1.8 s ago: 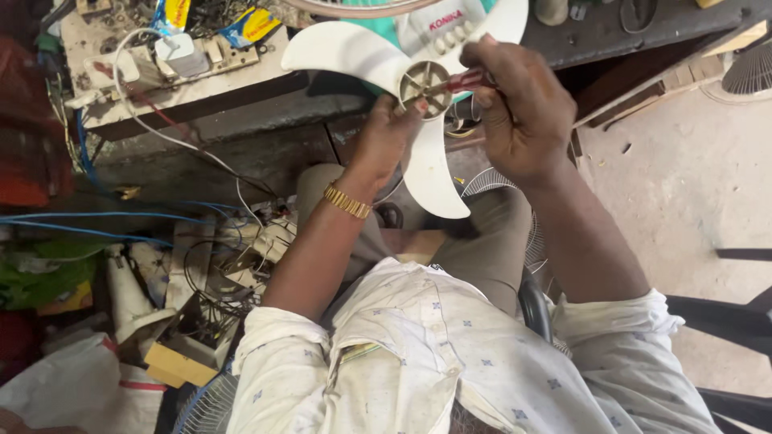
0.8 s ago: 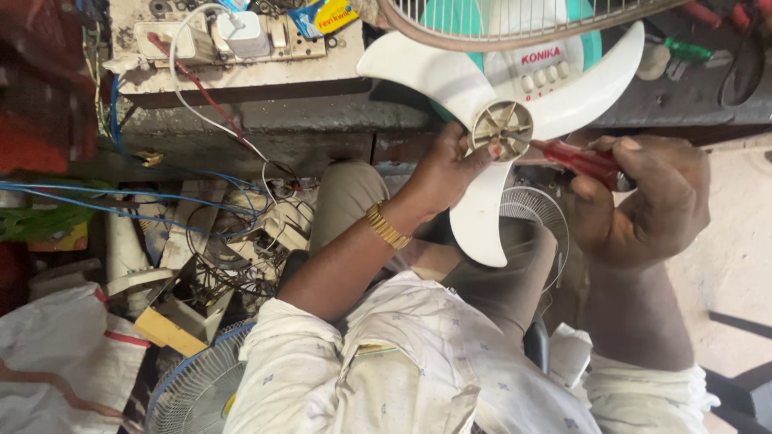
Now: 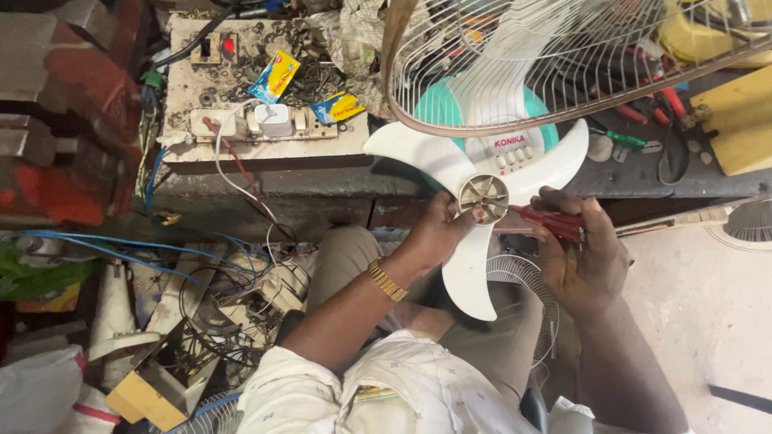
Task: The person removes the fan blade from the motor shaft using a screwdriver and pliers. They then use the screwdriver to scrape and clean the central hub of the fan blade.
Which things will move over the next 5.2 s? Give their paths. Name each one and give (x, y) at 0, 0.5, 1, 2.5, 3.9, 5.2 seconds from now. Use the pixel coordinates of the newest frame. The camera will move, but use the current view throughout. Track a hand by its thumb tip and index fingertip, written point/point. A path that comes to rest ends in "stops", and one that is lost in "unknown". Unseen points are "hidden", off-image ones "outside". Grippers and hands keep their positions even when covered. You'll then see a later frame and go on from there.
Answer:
red-handled screwdriver: (536, 216) (537, 209) (544, 203) (528, 236) (529, 243) (533, 228)
left hand: (478, 212)/(470, 202) (478, 208)/(474, 194) (479, 210)/(475, 199) (474, 224)/(471, 209) stops
right hand: (544, 226)/(591, 201) (546, 220)/(587, 185) (540, 207)/(607, 180) (527, 251)/(564, 237) (537, 267)/(564, 252) (524, 240)/(577, 213)

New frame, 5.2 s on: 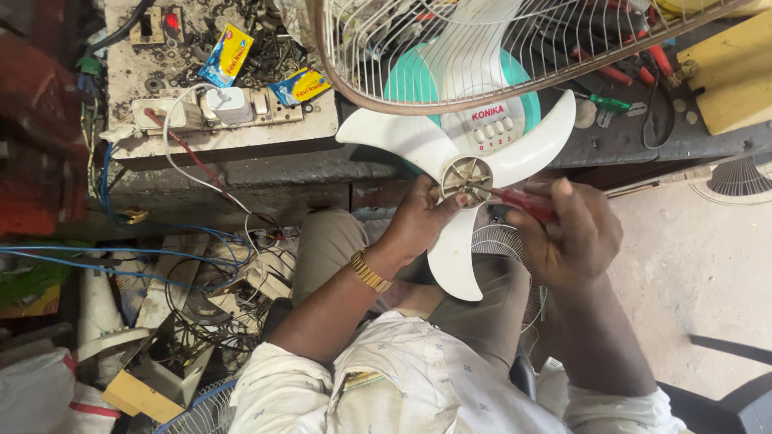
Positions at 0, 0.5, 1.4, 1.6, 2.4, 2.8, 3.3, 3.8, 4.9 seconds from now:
white three-blade fan propeller: (467, 181) (467, 182) (467, 182) (464, 181) (465, 183) (467, 184) (464, 182) (464, 183) (446, 208)
red-handled screwdriver: (516, 199) (512, 213) (514, 210) (502, 208) (503, 213) (518, 211) (510, 216) (504, 217) (662, 181)
left hand: (462, 197)/(457, 185) (463, 198)/(458, 183) (462, 199)/(456, 185) (459, 198)/(454, 185) (461, 200)/(453, 185) (462, 201)/(455, 185) (461, 199)/(453, 184) (459, 199)/(451, 186) (443, 225)/(444, 207)
right hand: (508, 211)/(561, 181) (520, 244)/(553, 197) (528, 252)/(556, 202) (504, 248)/(527, 218) (508, 244)/(527, 228) (527, 255)/(554, 213) (526, 256)/(545, 223) (519, 247)/(540, 223) (718, 221)/(732, 212)

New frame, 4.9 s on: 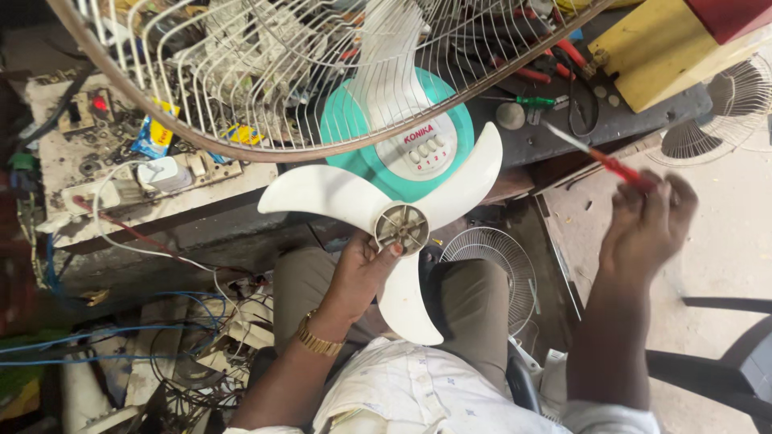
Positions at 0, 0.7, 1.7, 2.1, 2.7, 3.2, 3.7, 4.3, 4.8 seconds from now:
white three-blade fan propeller: (401, 228) (399, 234) (404, 234) (400, 231) (385, 244) (394, 257) (394, 261) (401, 266) (401, 273)
red-and-black-handled pliers: hidden hidden hidden (590, 78) (540, 305) (523, 311) (440, 330) stops
left hand: (399, 246)/(399, 227) (396, 253)/(394, 230) (399, 250)/(398, 239) (396, 251)/(394, 238) (387, 261)/(402, 243) (400, 271)/(398, 242) (400, 276)/(400, 244) (407, 283)/(405, 251) (406, 289)/(398, 257)
right hand: (661, 188)/(673, 176) (520, 75)/(520, 56) (586, 0)/(578, 4) (595, 90)/(590, 93) (535, 360)/(533, 298) (519, 354)/(498, 319) (460, 403)/(422, 344) (479, 391)/(436, 341) (471, 377)/(432, 345)

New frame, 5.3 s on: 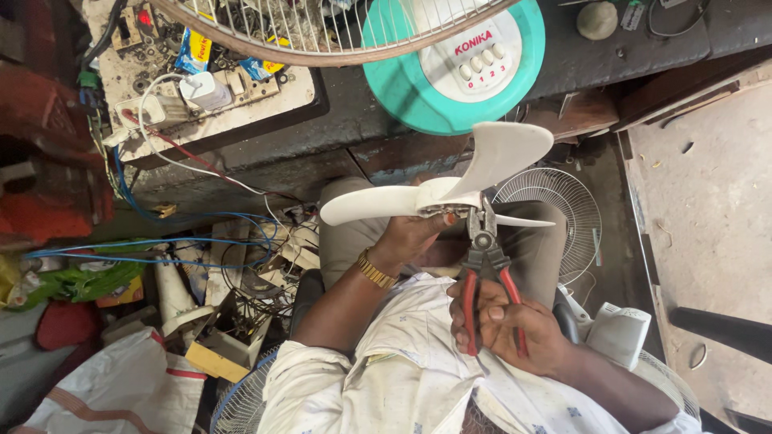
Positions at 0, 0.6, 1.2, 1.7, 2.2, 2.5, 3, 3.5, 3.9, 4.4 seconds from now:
white three-blade fan propeller: (449, 200) (455, 206) (463, 208) (466, 210) (469, 201) (482, 188) (479, 184) (481, 159) (477, 150) (475, 145)
red-and-black-handled pliers: (485, 258) (493, 267) (499, 269) (503, 272) (506, 262) (521, 258) (524, 261) (522, 231) (509, 210) (512, 242)
left hand: (451, 219)/(454, 182) (495, 307)/(532, 291) (520, 302)/(533, 289) (529, 301)/(532, 295) (496, 287)/(544, 245) (479, 225)/(487, 203) (491, 208)/(499, 182) (493, 180)/(500, 151) (489, 167)/(494, 144) (491, 163)/(493, 137)
right hand: (493, 314)/(452, 297) (505, 332)/(482, 332) (506, 339)/(479, 314) (508, 341)/(489, 321) (516, 326)/(477, 300) (531, 329)/(485, 291) (542, 335)/(482, 298) (543, 307)/(477, 272) (514, 284)/(461, 246) (523, 326)/(470, 275)

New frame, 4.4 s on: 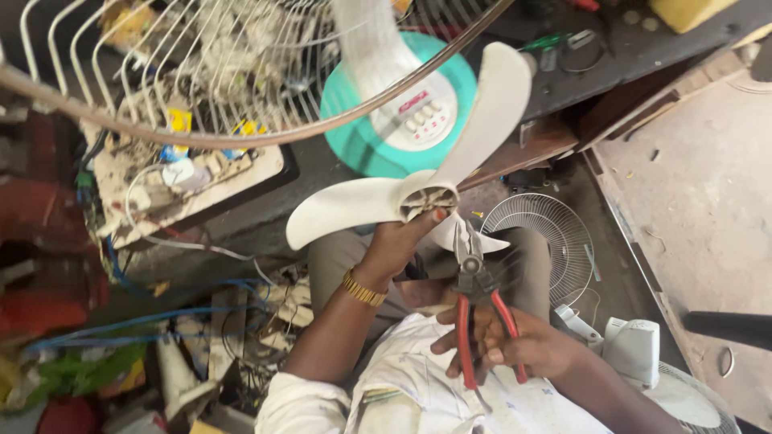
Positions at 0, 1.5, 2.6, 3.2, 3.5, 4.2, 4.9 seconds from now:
white three-blade fan propeller: (427, 199) (425, 200) (408, 184) (423, 187) (426, 191) (464, 210) (436, 205)
red-and-black-handled pliers: (475, 281) (481, 281) (482, 287) (477, 299) (481, 312) (460, 313) hidden
left hand: (443, 212)/(442, 189) (434, 217)/(433, 190) (417, 201)/(417, 174) (432, 203)/(435, 181) (434, 207)/(438, 186) (468, 228)/(472, 209) (462, 200)/(469, 180)
right hand: (497, 361)/(445, 318) (483, 321)/(474, 302) (489, 325)/(478, 303) (484, 332)/(478, 296) (486, 345)/(479, 307) (466, 342)/(465, 300) (497, 352)/(489, 317)

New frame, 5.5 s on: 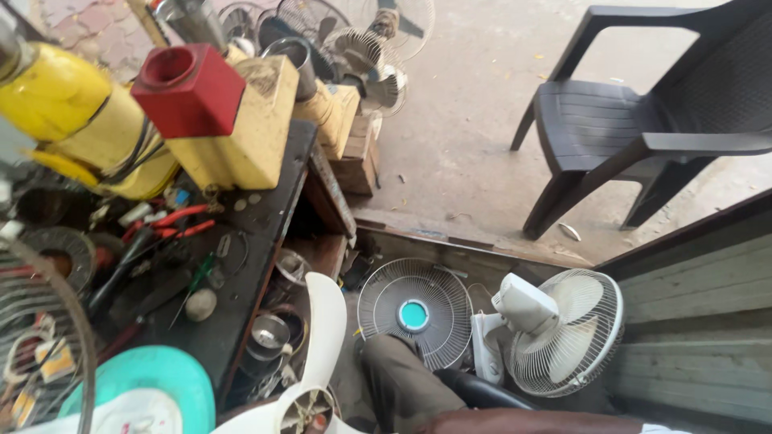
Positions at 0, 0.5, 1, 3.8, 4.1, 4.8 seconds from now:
white three-blade fan propeller: (309, 411) (300, 419) outside (248, 407) outside outside
red-and-black-handled pliers: hidden outside (358, 421) hidden outside outside
left hand: (308, 398)/(298, 380) (316, 425)/(305, 406) outside (291, 404)/(292, 391) (296, 419)/(296, 405) outside
right hand: outside outside/(402, 432) outside unknown

